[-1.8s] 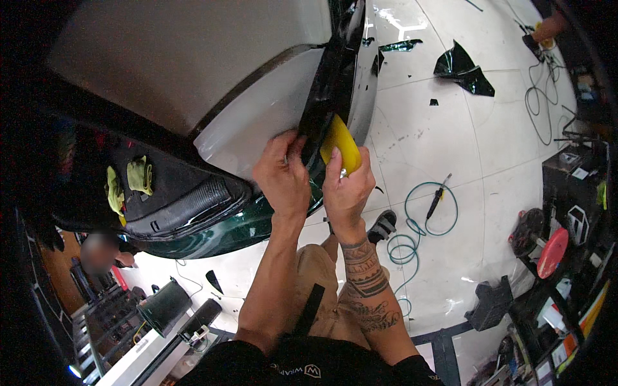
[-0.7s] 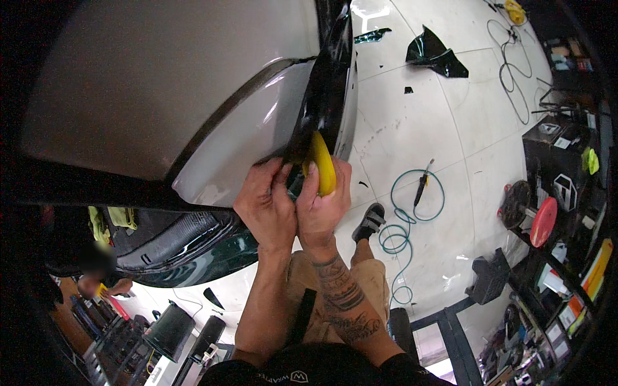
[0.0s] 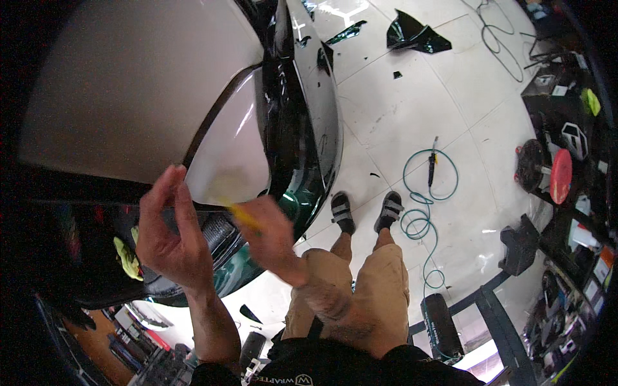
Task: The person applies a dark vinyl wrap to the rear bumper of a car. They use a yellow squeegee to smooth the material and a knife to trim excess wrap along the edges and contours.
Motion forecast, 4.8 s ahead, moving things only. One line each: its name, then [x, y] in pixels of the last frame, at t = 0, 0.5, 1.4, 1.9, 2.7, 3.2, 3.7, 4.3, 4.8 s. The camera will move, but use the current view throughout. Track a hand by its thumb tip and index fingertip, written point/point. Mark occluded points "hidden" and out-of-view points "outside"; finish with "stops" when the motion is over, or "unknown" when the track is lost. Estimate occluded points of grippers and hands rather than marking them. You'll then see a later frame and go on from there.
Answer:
yellow squeegee: [243, 215] [314, 149] [302, 153] [305, 191] [311, 143] [306, 183] [304, 143] [311, 198] [344, 224]
left hand: [183, 186]/[181, 170] [273, 187]/[261, 161] [287, 199]/[274, 166] [303, 194]/[290, 143] [286, 213]/[285, 171] [289, 214]/[285, 174] [288, 219]/[286, 185] [294, 179]/[290, 163] [293, 205]/[289, 205]
right hand: [243, 218]/[242, 204] [310, 154]/[316, 150] [304, 165]/[306, 151] [293, 198]/[304, 191] [311, 159]/[318, 146] [304, 185]/[311, 179] [300, 153]/[308, 143] [318, 199]/[322, 197] [350, 229]/[351, 222]

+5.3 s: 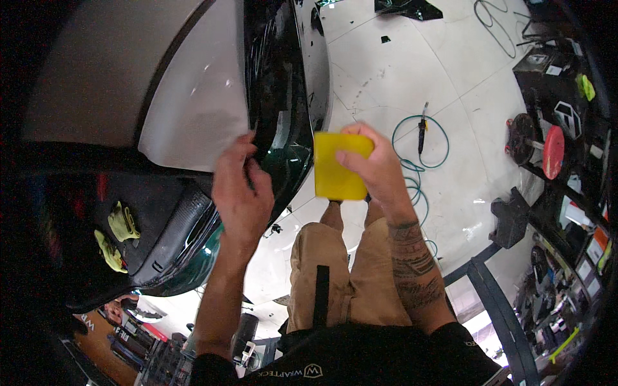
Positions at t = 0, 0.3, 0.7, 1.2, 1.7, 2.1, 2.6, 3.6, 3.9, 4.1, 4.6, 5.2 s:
yellow squeegee: [342, 166] [338, 207] [355, 172] [293, 82] [288, 95] [286, 118] [269, 163] [303, 120] [299, 129] [300, 134] [277, 179] [303, 168]
left hand: [258, 165]/[252, 146] [268, 129]/[241, 113] [252, 119]/[244, 116] [250, 120]/[243, 119] [254, 127]/[246, 124] [254, 148]/[249, 147] [250, 147]/[248, 139] [274, 178]/[267, 149] [281, 175]/[272, 146] [281, 179]/[272, 149] [266, 184]/[263, 152] [295, 135]/[291, 117]
right hand: [339, 153]/[339, 138] [343, 194]/[333, 185] [352, 165]/[347, 151] [295, 93]/[301, 75] [280, 114]/[296, 101] [281, 127]/[291, 123] [268, 164]/[276, 160] [311, 135]/[293, 89] [309, 147]/[292, 126] [299, 149]/[301, 137] [276, 187]/[279, 163] [263, 208]/[261, 182]

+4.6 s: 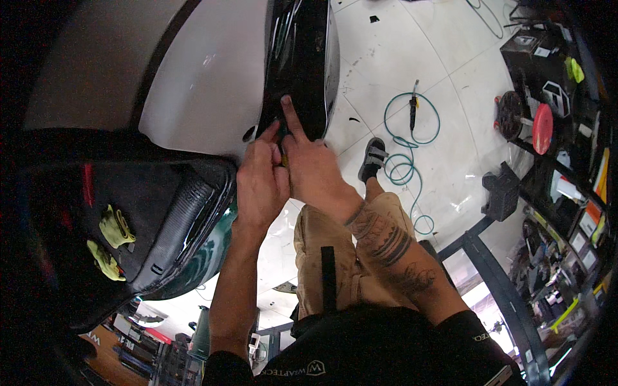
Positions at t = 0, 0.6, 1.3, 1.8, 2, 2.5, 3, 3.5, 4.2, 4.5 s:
yellow squeegee: [285, 159] [314, 145] [353, 128] [296, 115] [280, 136] [281, 155] [273, 171] [206, 144] [179, 76] [181, 77]
slim metal knife: hidden hidden hidden hidden hidden hidden hidden [353, 141] [287, 71] [286, 71]
left hand: [277, 165]/[272, 130] [306, 111]/[300, 92] [263, 175]/[257, 161] [269, 174]/[265, 157] [269, 177]/[267, 151] [297, 165]/[271, 131] [281, 175]/[274, 139] [252, 131]/[281, 93] [216, 90]/[255, 65] [220, 85]/[256, 64]
right hand: [285, 168]/[286, 143] [270, 192]/[267, 164] [352, 130]/[349, 106] [295, 121]/[307, 104] [274, 151]/[287, 130] [288, 168]/[291, 144] [518, 321]/[526, 303] [367, 162]/[356, 157] [292, 90]/[297, 82] [290, 91]/[298, 84]

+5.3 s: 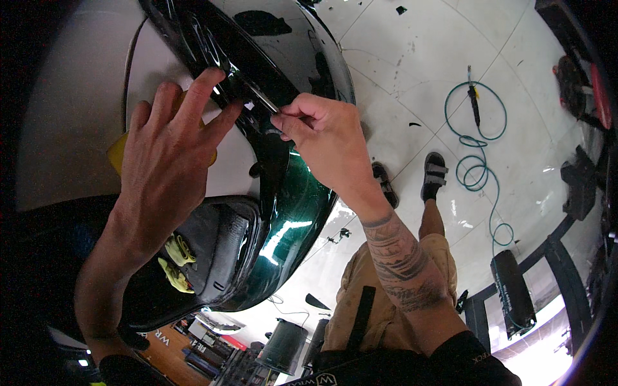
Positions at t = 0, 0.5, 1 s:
yellow squeegee: [159, 145] [157, 153] [246, 231]
slim metal knife: [265, 100] [273, 124] [286, 154]
left hand: [193, 137]/[226, 109] [189, 142]/[220, 110] [235, 175]/[224, 152]
right hand: [278, 117]/[279, 119] [284, 142]/[290, 144] [293, 165]/[295, 168]

